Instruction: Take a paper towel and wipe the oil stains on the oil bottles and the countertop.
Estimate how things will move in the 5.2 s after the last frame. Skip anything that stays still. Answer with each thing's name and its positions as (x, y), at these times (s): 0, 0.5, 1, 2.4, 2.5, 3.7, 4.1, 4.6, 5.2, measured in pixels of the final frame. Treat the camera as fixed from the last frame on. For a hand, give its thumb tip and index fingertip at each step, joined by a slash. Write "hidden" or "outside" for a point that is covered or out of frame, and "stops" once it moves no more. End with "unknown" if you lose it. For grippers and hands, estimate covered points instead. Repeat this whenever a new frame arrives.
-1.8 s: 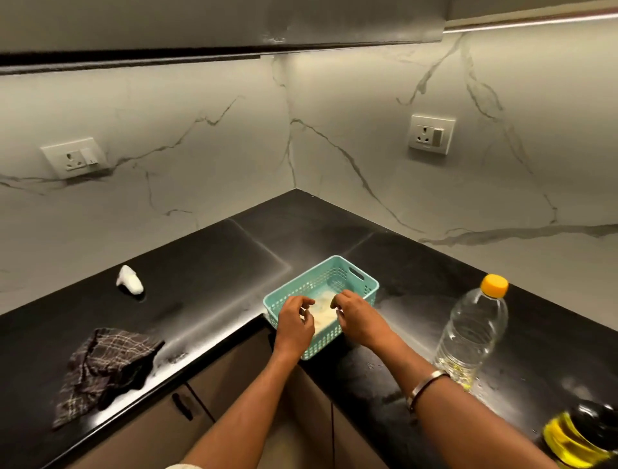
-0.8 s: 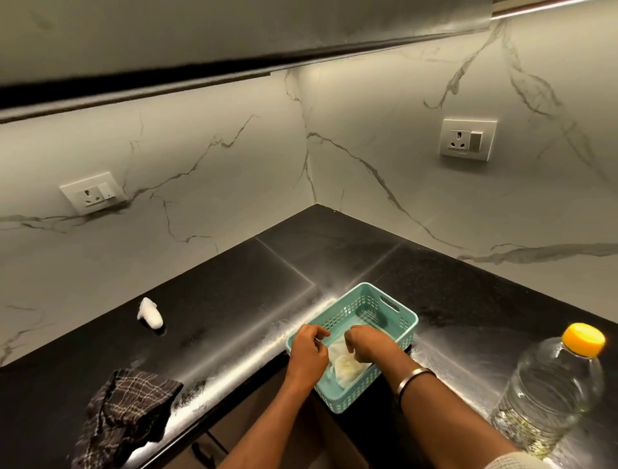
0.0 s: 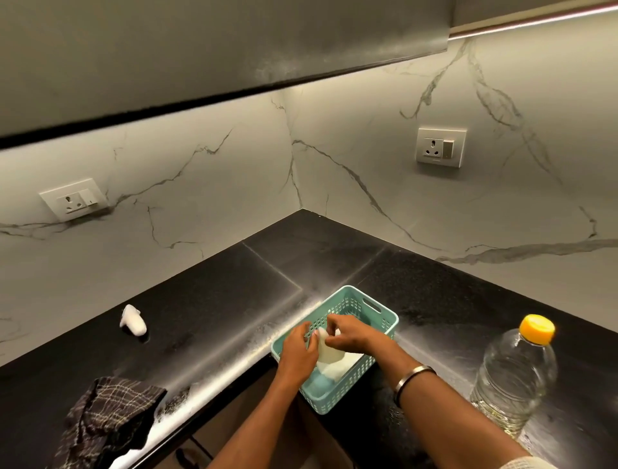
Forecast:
white paper towel: (330, 349) (369, 364) outside outside outside outside outside outside outside
clear plastic oil bottle with yellow cap: (513, 381) (513, 381) (513, 381) (522, 387) (528, 386) (561, 384) (578, 410) (575, 379) (558, 309)
left hand: (315, 332)/(310, 322) (352, 341)/(351, 335) (447, 403)/(448, 392) (568, 403)/(524, 363) (573, 405)/(531, 365) (613, 400)/(574, 361) outside/(607, 370) outside/(604, 343) (607, 309)/(558, 276)
right hand: (328, 339)/(331, 335) (361, 347)/(365, 338) (457, 452)/(455, 398) (575, 379)/(568, 354) (579, 376)/(576, 344) outside outside outside/(596, 353) outside/(562, 378)

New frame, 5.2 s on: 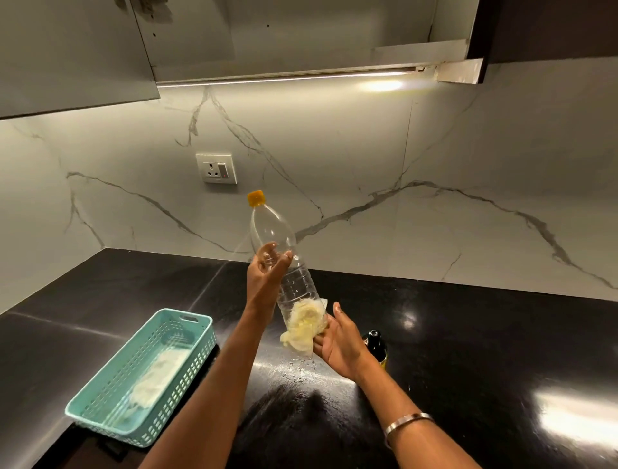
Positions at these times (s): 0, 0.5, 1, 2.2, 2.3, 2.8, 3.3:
white paper towel: (304, 325) (306, 320) (297, 314) (305, 312) (293, 317) (308, 304) (340, 316)
clear plastic oil bottle with yellow cap: (283, 266) (283, 262) (277, 260) (246, 270) (246, 268) (247, 266) (250, 263)
left hand: (291, 256)/(281, 245) (298, 258)/(273, 243) (293, 256)/(268, 241) (258, 264)/(233, 253) (259, 261)/(234, 251) (258, 262)/(234, 250) (262, 258)/(239, 248)
right hand: (336, 303)/(307, 310) (334, 300)/(310, 306) (327, 296)/(302, 300) (282, 325)/(292, 307) (269, 333)/(274, 319) (286, 314)/(294, 301) (318, 320)/(329, 307)

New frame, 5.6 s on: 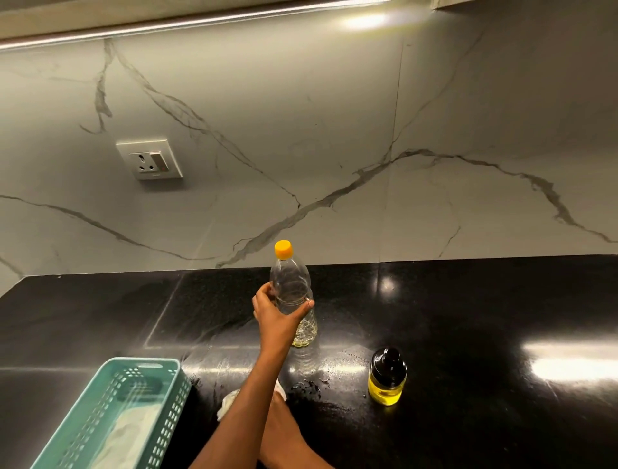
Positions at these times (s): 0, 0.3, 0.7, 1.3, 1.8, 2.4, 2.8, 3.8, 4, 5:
white paper towel: hidden hidden (290, 408) (410, 436) (407, 387) (400, 351) (414, 360) (413, 369) (409, 368) (419, 355)
small oil dispenser with black cap: (387, 377) (387, 377) (387, 377) (386, 374) (383, 372) (388, 369) (386, 343) (423, 312) (403, 306) (392, 320)

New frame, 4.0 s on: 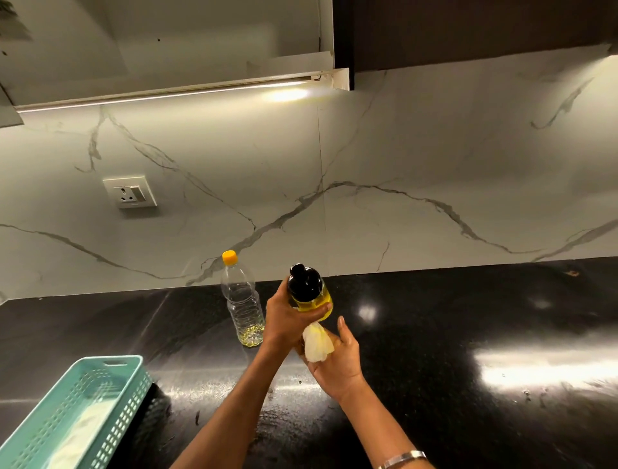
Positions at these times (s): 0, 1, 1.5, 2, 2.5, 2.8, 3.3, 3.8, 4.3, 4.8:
white paper towel: (318, 342) (325, 332) (321, 311) (319, 338) (316, 342) (339, 331) (327, 320) (337, 309) (290, 325) (362, 326)
small oil dispenser with black cap: (309, 292) (308, 307) (304, 307) (314, 306) (312, 309) (288, 307) (260, 341) (258, 339) (265, 341) (302, 325)
left hand: (331, 308)/(310, 280) (327, 322)/(308, 292) (326, 321)/(306, 295) (332, 322)/(316, 290) (331, 323)/(314, 293) (307, 321)/(289, 296) (280, 352)/(262, 329) (279, 354)/(258, 328) (287, 354)/(266, 326) (322, 339)/(304, 313)
right hand: (337, 315)/(302, 319) (329, 304)/(315, 295) (327, 306)/(314, 295) (344, 311)/(311, 311) (342, 315)/(310, 312) (350, 323)/(336, 315) (309, 334)/(315, 318) (322, 325)/(328, 309) (281, 351)/(280, 329) (352, 345)/(352, 325)

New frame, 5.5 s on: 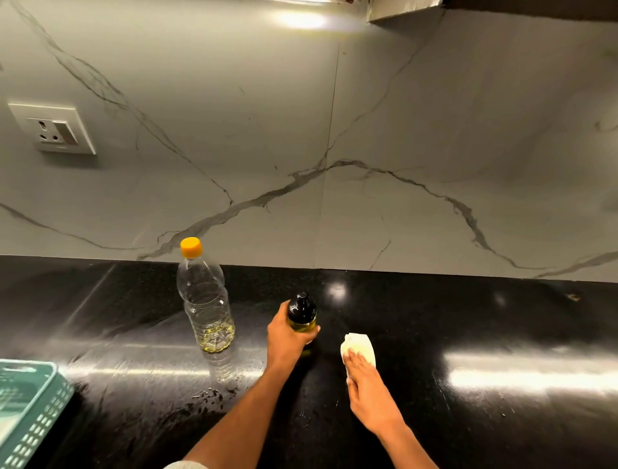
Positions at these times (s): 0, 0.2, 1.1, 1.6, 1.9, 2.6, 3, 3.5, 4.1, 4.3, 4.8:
white paper towel: (358, 349) (359, 349) (354, 354) (317, 370) (217, 415) (268, 380) (83, 466) (360, 423) outside outside outside
left hand: (320, 331)/(302, 307) (321, 331)/(302, 307) (320, 343)/(285, 306) (261, 389)/(256, 365) (165, 468)/(162, 435) outside/(118, 451) outside outside/(181, 439) outside outside/(132, 468) outside
right hand: (349, 373)/(346, 346) (349, 373)/(347, 345) (351, 371)/(351, 344) (299, 394)/(310, 360) (193, 464)/(202, 412) (239, 407)/(259, 371) outside (336, 442)/(355, 411) outside outside outside/(322, 462)

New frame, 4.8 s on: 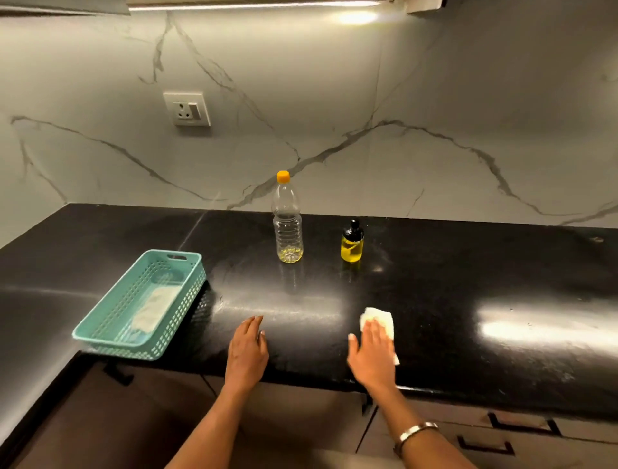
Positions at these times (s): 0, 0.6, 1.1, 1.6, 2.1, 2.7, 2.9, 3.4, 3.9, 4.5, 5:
white paper towel: (379, 324) (350, 345) (224, 343) (235, 283) (228, 317) (412, 319) (431, 338) (332, 351) (387, 389) (480, 451) outside
left hand: (261, 333)/(259, 314) (240, 353)/(239, 333) (201, 362)/(198, 342) (193, 353)/(192, 333) (202, 335)/(203, 318) (277, 326)/(279, 307) (291, 328)/(292, 308) (310, 333)/(313, 313) (362, 328)/(370, 313) (456, 383)/(475, 373) outside/(524, 467)
right hand: (352, 334)/(370, 318) (331, 369)/(340, 342) (211, 375)/(214, 344) (223, 300)/(227, 283) (216, 348)/(214, 322) (399, 334)/(404, 314) (416, 350)/(424, 332) (337, 383)/(326, 349) (410, 390)/(401, 383) outside/(485, 457) outside

